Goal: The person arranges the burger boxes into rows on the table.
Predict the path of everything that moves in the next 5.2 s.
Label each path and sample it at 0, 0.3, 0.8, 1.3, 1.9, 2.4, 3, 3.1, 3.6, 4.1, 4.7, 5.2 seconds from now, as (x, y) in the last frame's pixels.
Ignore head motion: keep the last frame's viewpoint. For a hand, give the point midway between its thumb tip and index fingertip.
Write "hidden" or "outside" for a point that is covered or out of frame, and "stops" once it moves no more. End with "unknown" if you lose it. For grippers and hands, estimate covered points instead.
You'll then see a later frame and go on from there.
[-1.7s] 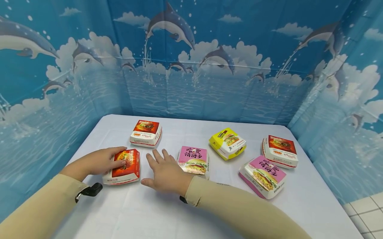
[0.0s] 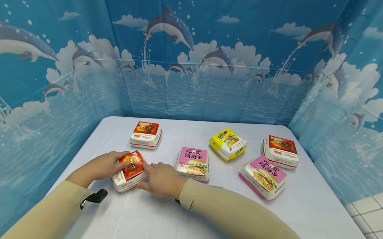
left hand: (136, 160) (138, 161) (140, 161) (140, 162) (137, 165) (137, 165) (138, 165) (138, 165) (138, 165) (138, 164) (138, 163) (136, 152)

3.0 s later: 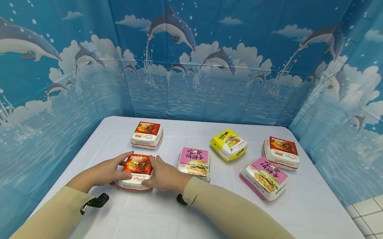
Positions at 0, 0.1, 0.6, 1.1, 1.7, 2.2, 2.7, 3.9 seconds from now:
left hand: (139, 165) (139, 165) (139, 164) (139, 164) (139, 163) (137, 152) (140, 141) (145, 135)

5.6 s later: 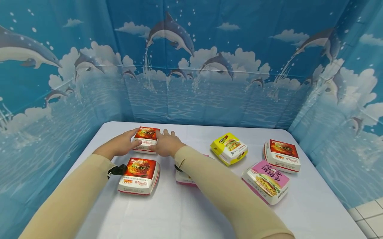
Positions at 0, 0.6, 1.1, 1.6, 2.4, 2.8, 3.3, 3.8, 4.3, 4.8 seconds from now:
left hand: (146, 135) (148, 138) (148, 140) (150, 142) (148, 144) stops

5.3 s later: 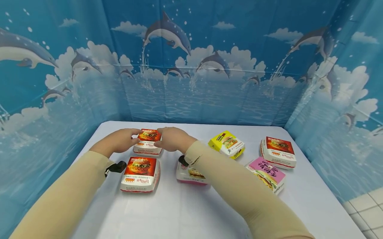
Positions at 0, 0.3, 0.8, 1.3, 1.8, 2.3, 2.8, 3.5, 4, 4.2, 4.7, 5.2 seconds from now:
pink burger box: (193, 169) (193, 169) (193, 169) (193, 169) (193, 169) (196, 166) (196, 166) (196, 166) (196, 166) (196, 165) (194, 161) (193, 157)
left hand: (148, 137) (154, 135) (171, 135) (185, 143) (193, 151) (197, 158) (196, 162) (196, 163) (196, 162) (195, 161) (194, 156) (192, 152)
right hand: (162, 138) (173, 135) (191, 139) (204, 146) (207, 156) (207, 161) unknown

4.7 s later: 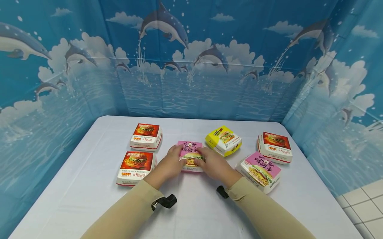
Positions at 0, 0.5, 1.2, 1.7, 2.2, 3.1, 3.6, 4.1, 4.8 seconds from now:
pink burger box: (190, 156) (189, 152) (188, 148) (187, 147) (187, 145) stops
left hand: (191, 151) (189, 148) (188, 143) (187, 142) unknown
right hand: (201, 155) (200, 152) (199, 148) (198, 146) (198, 144) stops

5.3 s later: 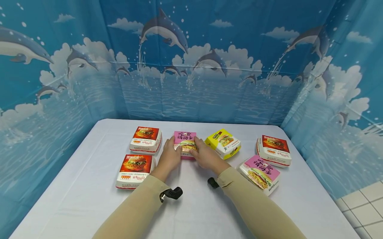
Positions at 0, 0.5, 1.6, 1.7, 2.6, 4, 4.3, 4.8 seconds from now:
pink burger box: (259, 175) (259, 175) (259, 175) (259, 175) (255, 176) (252, 176) (250, 173) (246, 169)
left hand: (183, 140) (191, 139) (229, 158) (233, 161) (249, 175) (248, 169) (245, 166) (241, 163)
right hand: (198, 143) (203, 144) (249, 154) (253, 156) (262, 169) (265, 171) (263, 169) (260, 166)

